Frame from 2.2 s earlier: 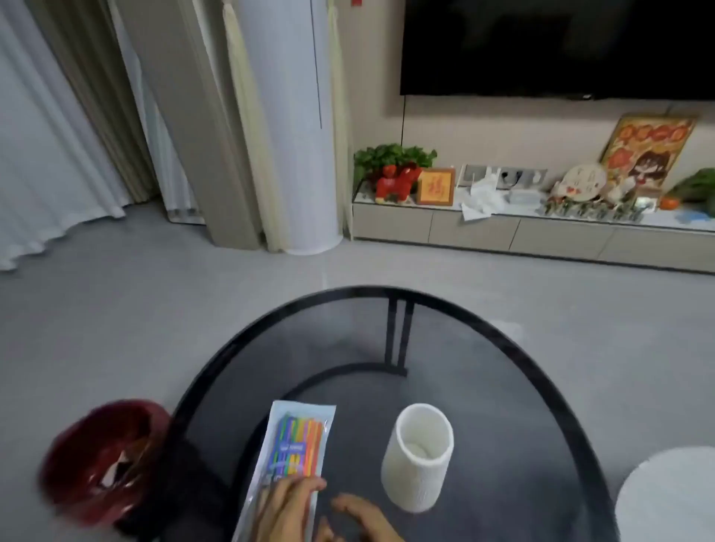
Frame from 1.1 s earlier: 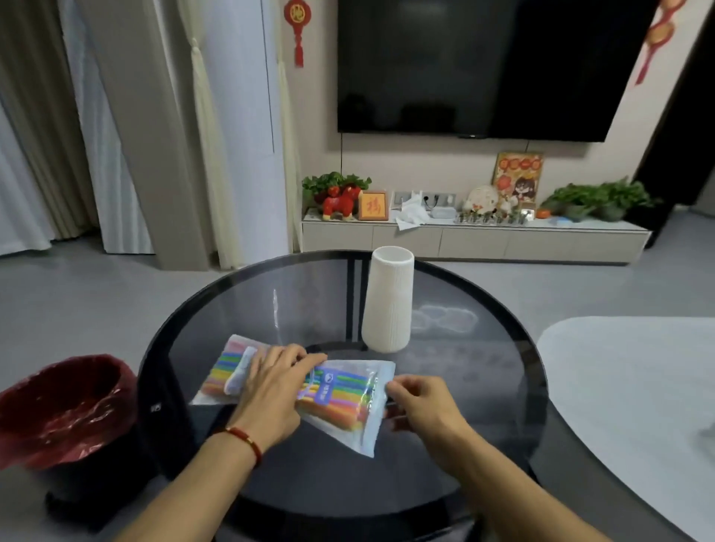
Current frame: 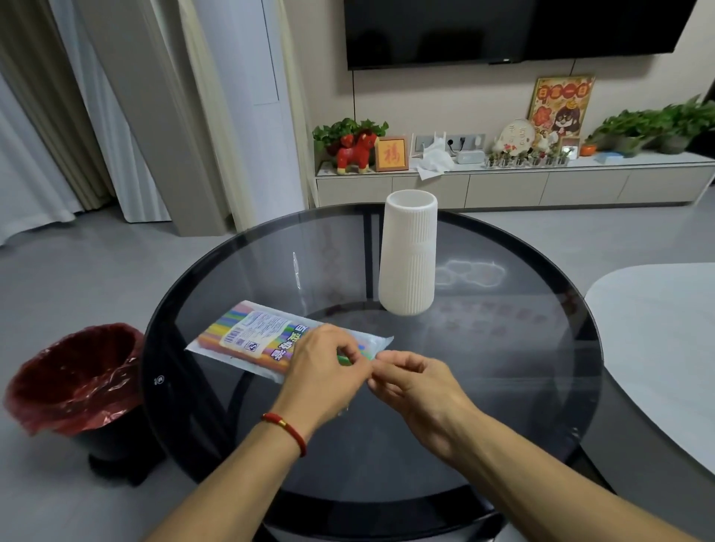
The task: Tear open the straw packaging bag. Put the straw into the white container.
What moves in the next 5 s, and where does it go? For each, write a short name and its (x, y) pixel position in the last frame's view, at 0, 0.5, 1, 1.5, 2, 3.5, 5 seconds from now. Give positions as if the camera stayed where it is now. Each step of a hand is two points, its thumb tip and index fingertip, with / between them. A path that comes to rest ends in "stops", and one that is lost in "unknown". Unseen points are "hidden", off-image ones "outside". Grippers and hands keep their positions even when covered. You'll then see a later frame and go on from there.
plastic straw packaging bag: (287, 348) (281, 350) (275, 357) (282, 357) (283, 353) (271, 354) (250, 379)
bunch of blue, green, purple, yellow and pink straws: hidden hidden hidden hidden hidden (378, 348) (466, 313)
left hand: (362, 359)/(360, 367) (368, 383)/(359, 382) (363, 365)/(355, 372) (357, 366)/(349, 375) (345, 344)/(342, 350) (345, 384)/(364, 327) (385, 371)/(374, 366)
right hand: (368, 367)/(372, 363) (376, 384)/(371, 398) (375, 376)/(372, 386) (366, 375)/(377, 387) (372, 376)/(393, 384) (398, 351)/(393, 335) (418, 317)/(411, 334)

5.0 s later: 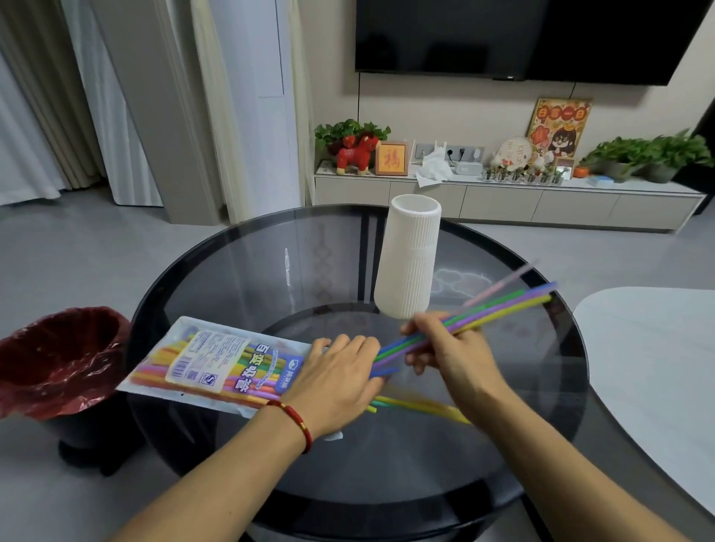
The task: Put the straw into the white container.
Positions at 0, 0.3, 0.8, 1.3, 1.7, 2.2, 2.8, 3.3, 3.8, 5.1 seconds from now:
plastic straw packaging bag: (244, 371) (231, 372) (228, 371) (231, 372) (234, 373) (232, 370) (226, 373) (199, 381) (199, 385) (187, 394)
bunch of blue, green, purple, yellow and pink straws: (464, 318) (510, 252) (492, 292) (576, 172) (497, 144) (421, 196) stops
bunch of yellow, teal, blue and purple straws: hidden hidden hidden hidden hidden (403, 394) (360, 384) (442, 382) (460, 332) (477, 206)
left hand: (380, 371)/(368, 366) (383, 385)/(374, 366) (383, 387)/(375, 370) (385, 380)/(374, 358) (385, 380)/(374, 353) (382, 403)/(365, 336) (348, 427)/(357, 339) (376, 408)/(370, 353) (382, 350)/(371, 357) (458, 382)/(430, 318)
right hand: (416, 320)/(407, 336) (474, 260)/(472, 290) (448, 310)/(444, 330) (486, 164)/(475, 174) (431, 176)/(421, 187) (465, 185)/(478, 167) (368, 396)/(388, 384) (431, 386)/(448, 380) (396, 370)/(427, 405) (434, 234)/(435, 268)

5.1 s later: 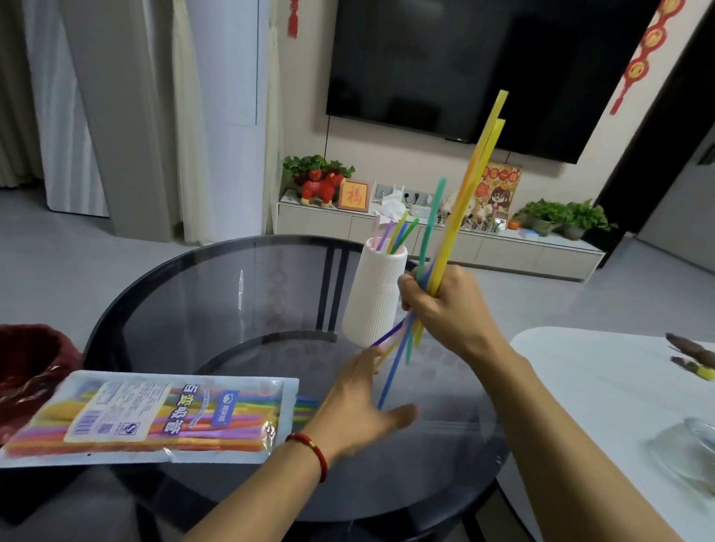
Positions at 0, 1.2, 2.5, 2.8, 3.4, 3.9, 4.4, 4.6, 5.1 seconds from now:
plastic straw packaging bag: (154, 418) (154, 418) (154, 418) (154, 418) (154, 418) (154, 418) (154, 418) (154, 418) (176, 406)
bunch of yellow, teal, blue and purple straws: (441, 257) (428, 305) (394, 340) (368, 327) (468, 302) (490, 197) (398, 237) stops
left hand: (420, 403)/(397, 347) (363, 382)/(369, 356) (427, 368)/(406, 333) (383, 323)/(388, 354) (406, 373)/(392, 336) (336, 350)/(332, 329) (331, 354)/(327, 328) (330, 376)/(318, 340) (292, 458)/(308, 352)
right hand: (406, 276)/(406, 304) (400, 312)/(388, 342) (369, 370)/(360, 367) (381, 398)/(370, 366) (461, 279)/(443, 304) (482, 180)/(457, 197) (406, 189)/(416, 207) (464, 207)/(456, 208) (312, 427)/(321, 393)

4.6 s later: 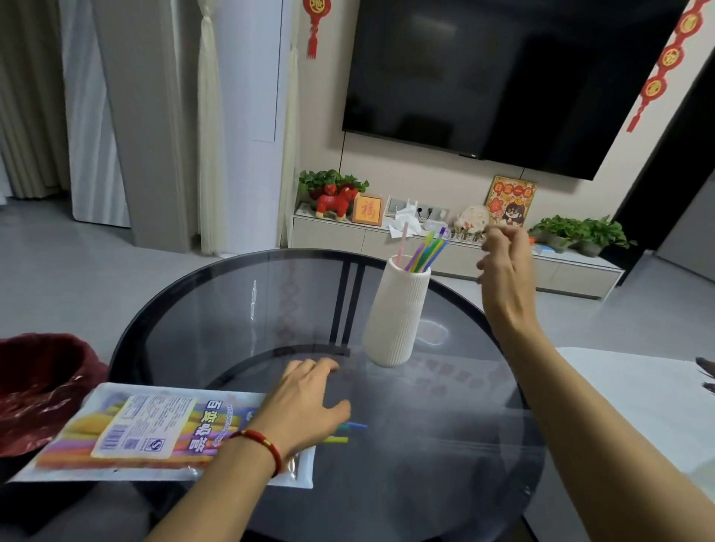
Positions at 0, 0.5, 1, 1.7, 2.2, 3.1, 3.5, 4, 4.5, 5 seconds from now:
plastic straw packaging bag: (179, 434) (197, 424) (195, 425) (192, 430) (202, 433) (199, 440) (196, 439) (219, 428) (212, 426) (211, 427)
bunch of blue, yellow, lilac and coral straws: hidden (337, 436) (351, 419) (385, 406) (430, 377) (448, 337) (435, 342) (527, 294) (475, 198) (412, 255)
left hand: (352, 398)/(339, 359) (313, 483)/(330, 371) (315, 470)/(336, 378) (343, 419)/(328, 416) (363, 425)/(349, 415) (360, 441)/(354, 429) (360, 442)/(354, 430) (374, 426)/(368, 408) (367, 420)/(362, 401) (364, 417)/(361, 399)
right hand: (493, 229)/(483, 230) (334, 452)/(342, 414) (375, 420)/(375, 414) (460, 380)/(448, 379) (383, 381)/(377, 398) (414, 347)/(420, 366) (404, 363)/(414, 372) (454, 283)/(442, 301) (426, 232)/(428, 245) (413, 220)/(424, 236)

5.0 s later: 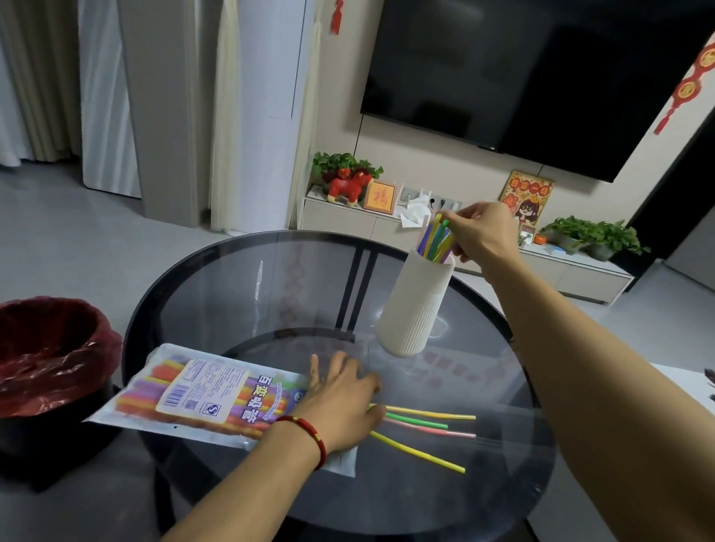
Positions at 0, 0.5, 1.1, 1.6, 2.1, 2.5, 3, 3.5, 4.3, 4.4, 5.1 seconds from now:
plastic straw packaging bag: (229, 401) (236, 405) (250, 393) (236, 405) (222, 405) (222, 405) (240, 412) (254, 403) (256, 400) (257, 402) (271, 403)
bunch of yellow, green, orange and pink straws: (407, 426) (407, 426) (396, 429) (489, 430) (481, 331) (546, 331) (475, 355) (574, 211) (440, 241) (440, 241) hidden
left hand: (380, 403)/(377, 384) (353, 494)/(362, 385) (360, 461)/(364, 358) (399, 449)/(386, 383) (418, 379)/(403, 395) (386, 371)/(378, 375) (380, 406)/(367, 385) (379, 379)/(370, 359) (383, 451)/(363, 365) (356, 496)/(359, 376) (351, 448)/(379, 375)
right hand: (443, 207)/(451, 225) (475, 211)/(469, 203) (358, 427)/(372, 421) (437, 433)/(451, 427) (453, 374)/(473, 400) (479, 338)/(466, 373) (433, 377)/(433, 409) (493, 215)/(467, 236) (471, 213)/(469, 215) (456, 256)/(451, 262) (368, 431)/(359, 434)

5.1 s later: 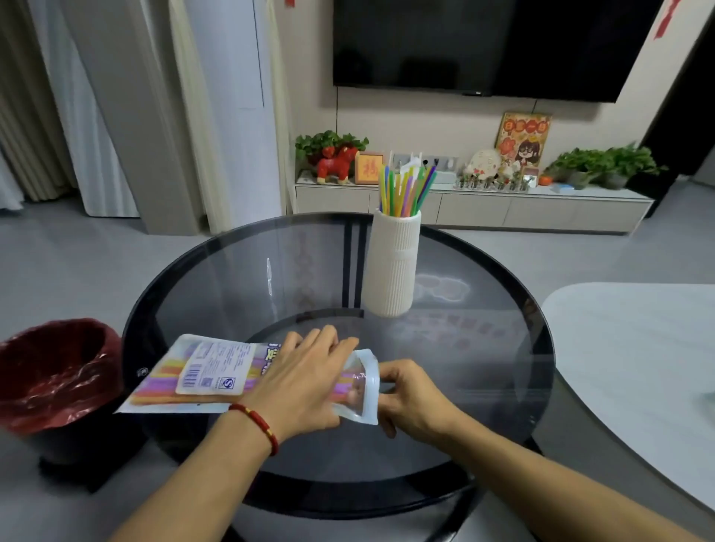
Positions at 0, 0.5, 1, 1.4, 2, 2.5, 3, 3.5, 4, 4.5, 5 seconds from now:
plastic straw packaging bag: (251, 378) (248, 381) (237, 389) (224, 392) (221, 399) stops
bunch of red, yellow and purple straws: hidden (370, 378) (400, 348) (417, 334) (474, 310) (542, 201) (438, 280) (503, 266) (476, 141) (408, 195) (402, 197)
left hand: (339, 409)/(357, 337) (334, 401)/(354, 331) (381, 378)/(368, 350) (376, 364)/(367, 368) (369, 384)/(355, 346) (414, 352)/(418, 342) (367, 353)/(390, 326) (330, 344)/(344, 334) (343, 340)/(355, 328) (347, 338)/(354, 323) (359, 433)/(343, 334)
right hand: (348, 390)/(341, 394) (403, 360)/(395, 355) (454, 318)/(458, 320) (471, 291)/(474, 284) (438, 320)/(431, 332) (474, 244)/(475, 253) (412, 309)/(423, 320) (442, 284)/(437, 298) (424, 182)/(421, 195) (402, 166)/(418, 159) (418, 147)/(410, 143)

